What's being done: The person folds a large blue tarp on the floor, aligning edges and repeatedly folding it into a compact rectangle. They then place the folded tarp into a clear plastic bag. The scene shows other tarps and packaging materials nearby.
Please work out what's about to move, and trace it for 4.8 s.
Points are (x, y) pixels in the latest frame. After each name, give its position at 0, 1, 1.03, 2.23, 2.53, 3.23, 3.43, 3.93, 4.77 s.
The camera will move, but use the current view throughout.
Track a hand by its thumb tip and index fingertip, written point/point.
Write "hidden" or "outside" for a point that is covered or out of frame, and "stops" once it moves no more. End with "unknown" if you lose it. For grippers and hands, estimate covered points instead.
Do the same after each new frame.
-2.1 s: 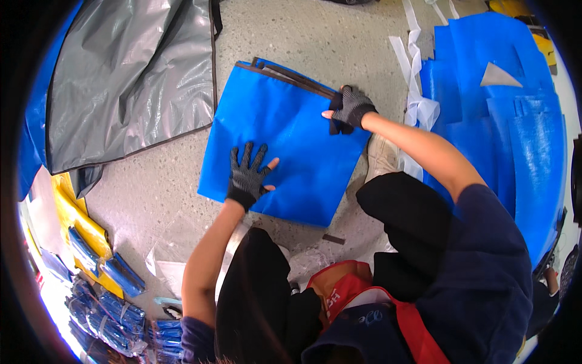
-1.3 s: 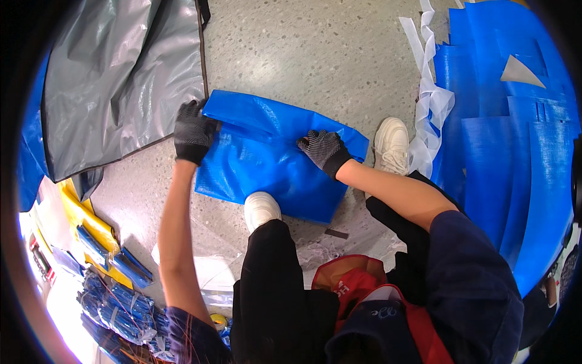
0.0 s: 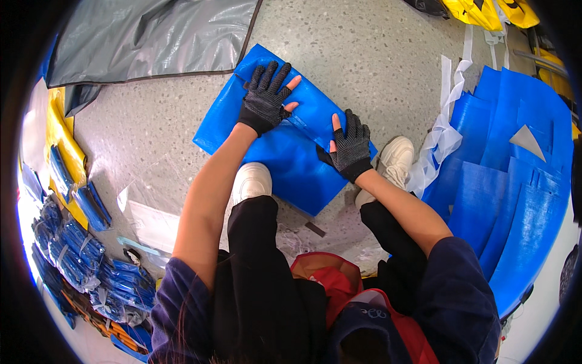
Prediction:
large blue tarp with dark trim: (286, 132) (289, 136) (290, 136) (279, 120) (280, 128) (285, 113) (284, 111) (293, 97) (290, 96)
left hand: (299, 104)/(300, 77) (307, 120)/(314, 99) (309, 125)/(318, 104) (302, 176)/(312, 149) (293, 143)/(293, 117) (220, 106)/(223, 85) (216, 106)/(217, 88) (221, 117)/(219, 92) (261, 89)/(253, 61)
right hand: (327, 144)/(337, 113) (358, 149)/(365, 132) (359, 149)/(365, 135) (339, 111)/(341, 99) (288, 171)/(273, 140) (289, 143)/(279, 118) (283, 140)/(275, 114) (295, 121)/(281, 109) (348, 98)/(379, 89)

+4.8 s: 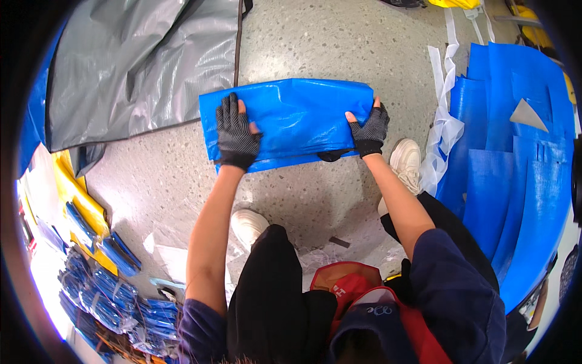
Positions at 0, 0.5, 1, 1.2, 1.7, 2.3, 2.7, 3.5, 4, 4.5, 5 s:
large blue tarp with dark trim: (291, 123) (300, 123) (260, 124) (277, 122) (313, 98) (301, 87) (324, 115) (305, 132) (300, 128) (312, 129) (224, 123)
left hand: (262, 122)/(249, 97) (312, 136)/(309, 103) (312, 143)/(299, 106) (307, 163)/(289, 120) (164, 102)/(160, 86) (263, 122)/(240, 125) (293, 232)/(285, 227) (202, 141)/(207, 142) (250, 121)/(224, 104) (126, 154)/(135, 150) unknown
right hand: (347, 113)/(375, 96) (353, 120)/(360, 95) (285, 132)/(297, 109) (331, 114)/(349, 87) (437, 46)/(413, 40) (332, 39)/(337, 18) (361, 31)/(367, 13) (242, 127)/(273, 94) (257, 105)/(287, 95) (478, 45)/(452, 33) (485, 25)/(490, 20)

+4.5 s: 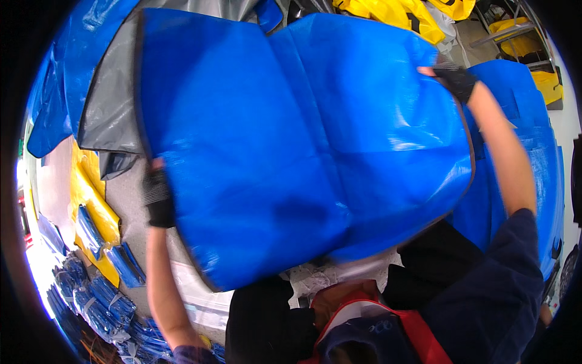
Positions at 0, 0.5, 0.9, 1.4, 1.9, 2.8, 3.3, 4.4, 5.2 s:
large blue tarp with dark trim: (305, 150) (252, 134) (252, 151) (254, 143) (260, 164) (214, 191) (221, 195) (212, 180) (220, 177)
right hand: (419, 72)/(405, 69) (443, 53)/(449, 48) (348, 222)/(337, 187) (416, 177)/(410, 172) (430, 178)/(424, 175) (299, 278)/(251, 242) (287, 282)/(275, 281) (211, 115)/(220, 107) (325, 131)/(332, 110)

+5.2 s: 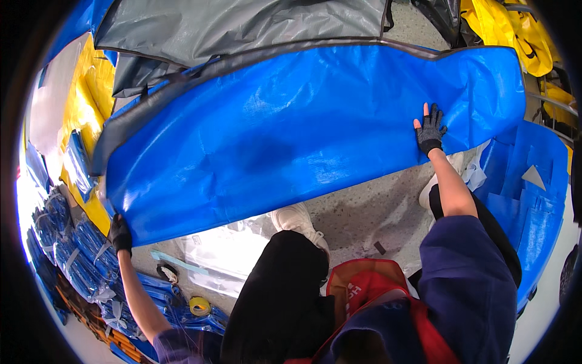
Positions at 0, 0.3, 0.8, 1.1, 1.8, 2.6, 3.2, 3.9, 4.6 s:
large blue tarp with dark trim: (305, 127) (340, 122) (448, 108) (431, 111) (429, 116) (420, 121) (372, 124) (335, 137) (295, 152)
left hand: (119, 214)/(118, 212) (126, 197)/(124, 193) (278, 148)/(275, 110) (343, 117)/(337, 82) (372, 121)/(368, 90) (392, 119)/(391, 90) (332, 183)/(331, 166) (235, 203)/(241, 185) (146, 229)/(143, 225)
right hand: (413, 119)/(426, 103) (409, 126)/(426, 105) (517, 115)/(531, 119) (504, 137)/(502, 139) (508, 144)/(507, 145) (452, 152)/(453, 133) (380, 179)/(369, 164) (359, 104)/(354, 94) (360, 101)/(366, 87)

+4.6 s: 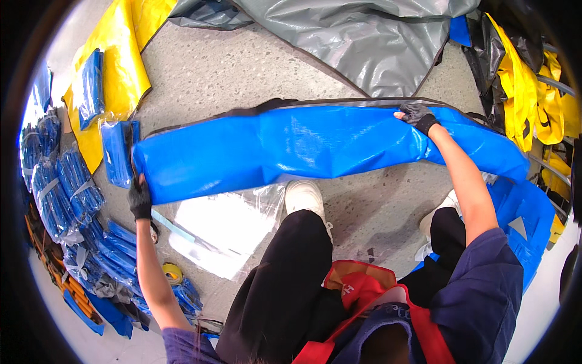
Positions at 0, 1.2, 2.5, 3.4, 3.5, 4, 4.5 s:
large blue tarp with dark trim: (327, 141) (442, 176) (413, 157) (465, 174) (466, 174) (458, 169) (451, 165)
left hand: (142, 177)/(140, 172) (441, 179)/(450, 159) (306, 130)/(296, 113) (474, 178)/(466, 173) (474, 179)/(465, 173) (472, 150)/(458, 162) (435, 142)/(428, 131)
right hand: (394, 114)/(400, 105) (449, 220)/(449, 211) (454, 143)/(452, 137) (502, 188)/(502, 180) (504, 186)/(505, 179) (494, 161)/(491, 159) (498, 174)/(492, 173)

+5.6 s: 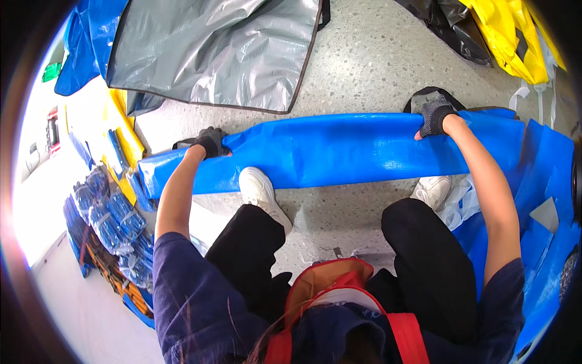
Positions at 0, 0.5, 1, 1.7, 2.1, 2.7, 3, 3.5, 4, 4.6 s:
large blue tarp with dark trim: (327, 150) (327, 117) (281, 135) (283, 136) (311, 135) (300, 137) (213, 137) (212, 156) (219, 150) (263, 133)
left hand: (228, 158)/(226, 138) (196, 164)/(204, 146) (251, 164)/(249, 135) (235, 152)/(210, 129) (242, 144)/(218, 129) (343, 143)/(330, 104) (214, 151)/(231, 138) (156, 216)/(159, 187) (171, 172)/(176, 171) (201, 159)/(205, 155)
right hand: (420, 139)/(422, 114) (461, 147)/(464, 132) (348, 177)/(355, 158) (298, 136)/(303, 104) (428, 133)/(451, 145) (408, 180)/(426, 152) (233, 173)/(223, 160) (241, 143)/(239, 120) (300, 105)/(316, 88) (295, 141)/(291, 112)

